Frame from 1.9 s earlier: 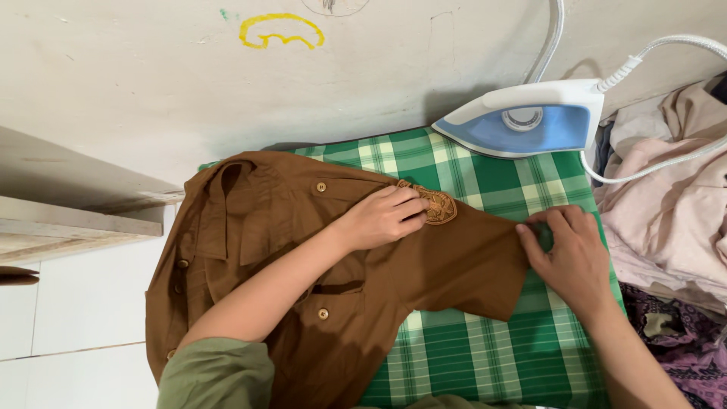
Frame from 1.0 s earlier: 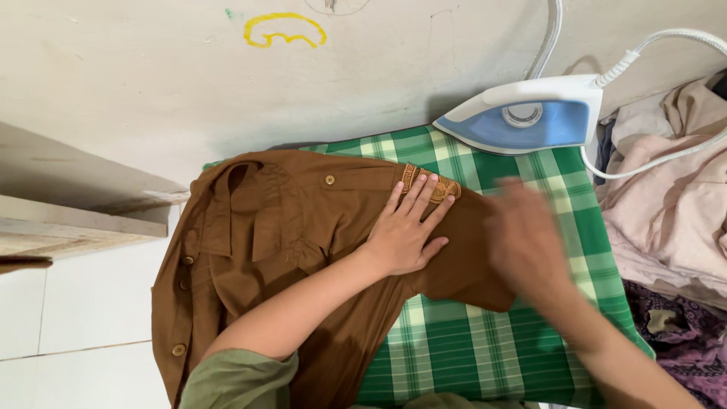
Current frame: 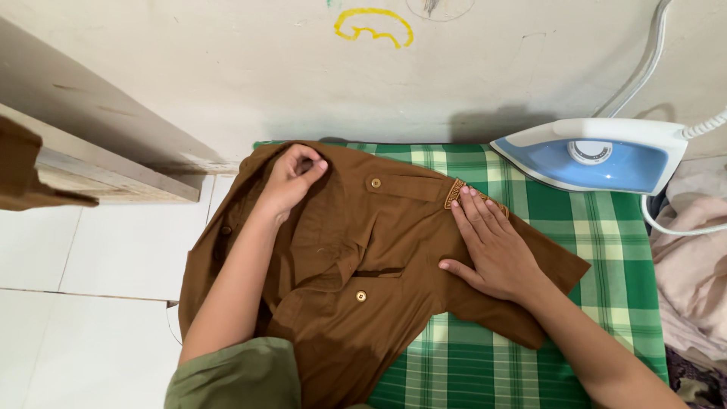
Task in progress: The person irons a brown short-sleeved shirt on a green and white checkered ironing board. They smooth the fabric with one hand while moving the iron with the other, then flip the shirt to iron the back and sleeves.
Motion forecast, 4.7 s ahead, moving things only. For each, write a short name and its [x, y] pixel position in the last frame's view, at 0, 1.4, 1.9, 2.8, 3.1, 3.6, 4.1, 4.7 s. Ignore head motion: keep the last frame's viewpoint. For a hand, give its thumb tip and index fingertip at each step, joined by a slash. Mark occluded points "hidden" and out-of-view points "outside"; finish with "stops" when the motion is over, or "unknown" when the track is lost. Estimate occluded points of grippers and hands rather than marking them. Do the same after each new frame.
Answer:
left hand: [329, 170]/[322, 162] [322, 134]/[316, 125] [314, 138]/[327, 131] [469, 275]/[478, 205] [469, 276]/[481, 204] [470, 278]/[482, 206] [443, 305]/[480, 206] [464, 287]/[481, 208]

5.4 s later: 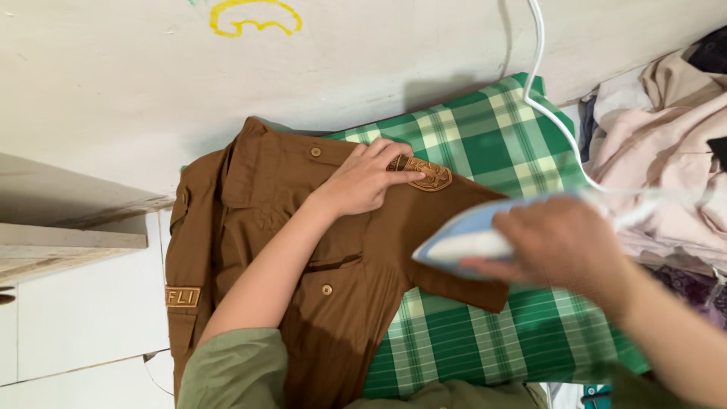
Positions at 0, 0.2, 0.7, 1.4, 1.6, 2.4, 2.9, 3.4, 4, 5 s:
blue and white iron: [505, 236] [504, 265] [523, 227] [515, 221] [522, 222] [537, 245] [529, 238] [466, 231] [495, 272] [502, 257]
left hand: [377, 188]/[420, 176] [380, 185]/[420, 175] [382, 184]/[420, 173] [397, 192]/[416, 176] [407, 196]/[433, 173] [398, 193]/[429, 167] [399, 168]/[424, 170] [399, 160]/[422, 169] [404, 193]/[424, 169] [391, 278]/[382, 260]
right hand: [467, 263]/[509, 231] [455, 277]/[506, 264] [482, 210]/[536, 221] [474, 194]/[525, 206] [485, 194]/[537, 205] [501, 211]/[552, 228] [492, 216]/[542, 219] [421, 216]/[466, 213] [453, 262]/[500, 262] [466, 281]/[496, 254]

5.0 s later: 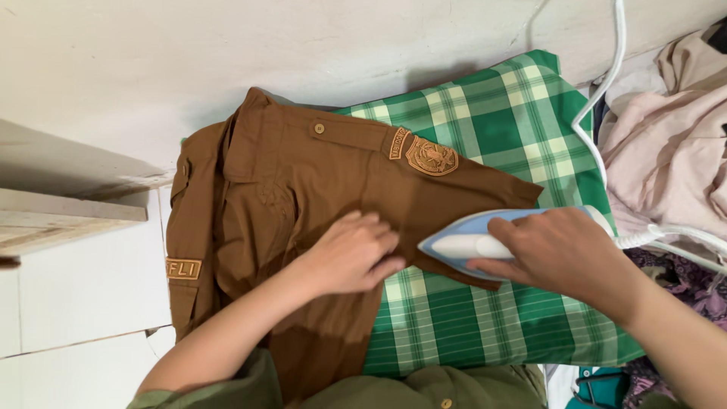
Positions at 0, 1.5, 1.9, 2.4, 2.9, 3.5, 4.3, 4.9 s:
blue and white iron: [511, 243] [530, 245] [528, 215] [531, 149] [526, 110] [539, 149] [541, 215] [539, 210]
left hand: [396, 262]/[387, 244] [416, 193]/[428, 157] [417, 193]/[426, 154] [425, 225]/[417, 128] [424, 225]/[417, 132] [424, 230]/[419, 136] [424, 188]/[416, 125] [422, 181]/[420, 134]
right hand: [473, 266]/[504, 240] [493, 215]/[542, 223] [488, 200]/[532, 194] [500, 177]/[513, 139] [512, 145]/[520, 104] [504, 165]/[536, 129] [507, 187]/[550, 186] [505, 178]/[546, 176]

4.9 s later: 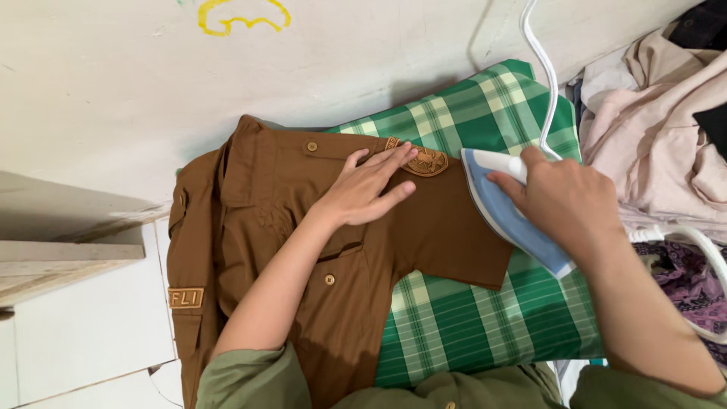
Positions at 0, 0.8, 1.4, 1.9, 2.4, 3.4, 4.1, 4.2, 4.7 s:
brown short-sleeved shirt: [324, 233] [324, 233] [316, 232] [302, 231] stops
blue and white iron: [527, 207] [429, 226] [375, 202] [355, 195] [322, 177] [366, 200] [326, 186] [320, 181] [350, 186]
left hand: [412, 188]/[406, 143] [262, 162]/[253, 170] [259, 205]/[207, 188] [294, 246]/[255, 200] [257, 233]/[229, 212] [262, 231]/[238, 197] [258, 222]/[233, 185] [242, 215]/[223, 186] [235, 226]/[194, 226]
right hand: [492, 179]/[530, 174] [390, 220]/[418, 198] [332, 188]/[365, 175] [309, 183]/[343, 169] [275, 170]/[305, 155] [320, 189]/[349, 169] [281, 180]/[306, 157] [276, 173]/[305, 151] [304, 176]/[337, 158]

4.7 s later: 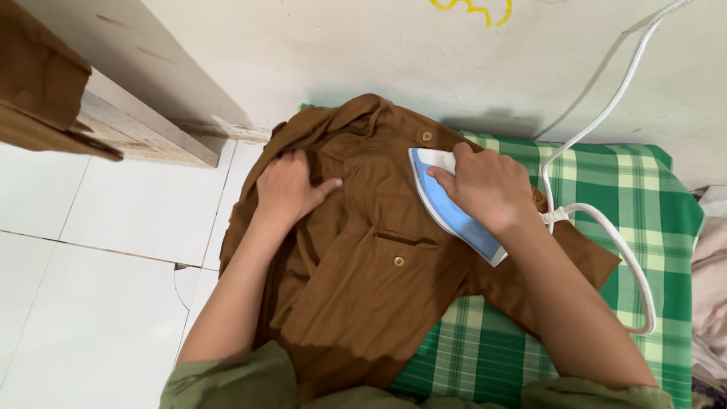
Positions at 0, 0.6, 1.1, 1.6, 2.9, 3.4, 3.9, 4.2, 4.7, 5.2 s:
brown short-sleeved shirt: [403, 217] [399, 217] [398, 216] [398, 216] [398, 216] [393, 220] [391, 218] [391, 219] [388, 218] [381, 219]
blue and white iron: [467, 200] [460, 204] [449, 214] [432, 196] [552, 286] [515, 197] [490, 162] [498, 166] [714, 226] [634, 225]
left hand: [334, 182]/[300, 164] [314, 181]/[298, 170] [342, 202]/[347, 172] [341, 203]/[338, 168] [349, 199]/[338, 171] [396, 121]/[370, 107] [362, 103]/[353, 108] [360, 102]/[352, 109] [360, 103]/[351, 106] [359, 105]/[349, 102]
right hand: [432, 171]/[466, 169] [422, 175]/[454, 169] [407, 193]/[437, 181] [389, 188]/[417, 173] [513, 256]/[538, 238] [473, 168]/[504, 159] [449, 136]/[475, 120] [458, 139]/[481, 122] [655, 212]/[683, 182] [597, 195]/[632, 176]

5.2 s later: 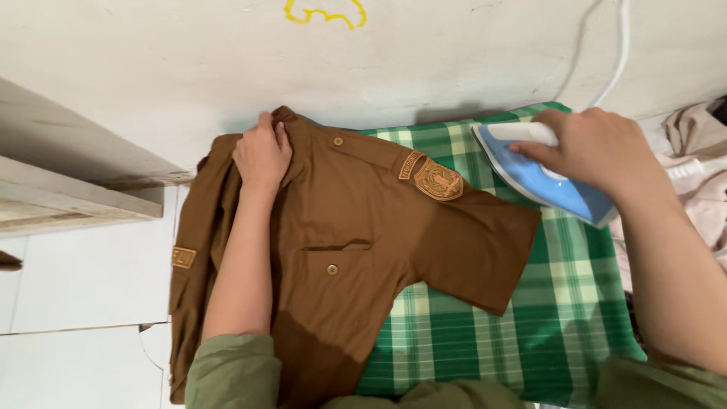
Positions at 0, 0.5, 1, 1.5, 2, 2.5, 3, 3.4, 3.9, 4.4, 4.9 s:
brown short-sleeved shirt: [333, 225] [338, 223] [339, 217] [359, 248] [362, 251] stops
blue and white iron: [553, 168] [572, 166] [572, 166] [572, 166] [572, 166] [572, 166] [572, 166] [568, 163] [537, 277] [583, 296] [589, 280]
left hand: [281, 122]/[271, 122] [295, 131]/[272, 122] [289, 121]/[273, 123] [343, 153]/[333, 137] [468, 247]/[479, 231] [466, 232]/[479, 225] [473, 277]/[490, 226] [477, 287]/[486, 223] [388, 212]/[418, 197] [441, 216]/[464, 194] [439, 208]/[465, 193]
right hand: [513, 150]/[540, 125] [495, 264]/[512, 227] [515, 313]/[506, 296] [540, 356]/[542, 336] [558, 267]/[583, 256] [516, 293]/[525, 255] [497, 270]/[526, 221] [513, 144]/[558, 130] [481, 276]/[515, 255] [539, 272]/[587, 276] [546, 257]/[593, 262]

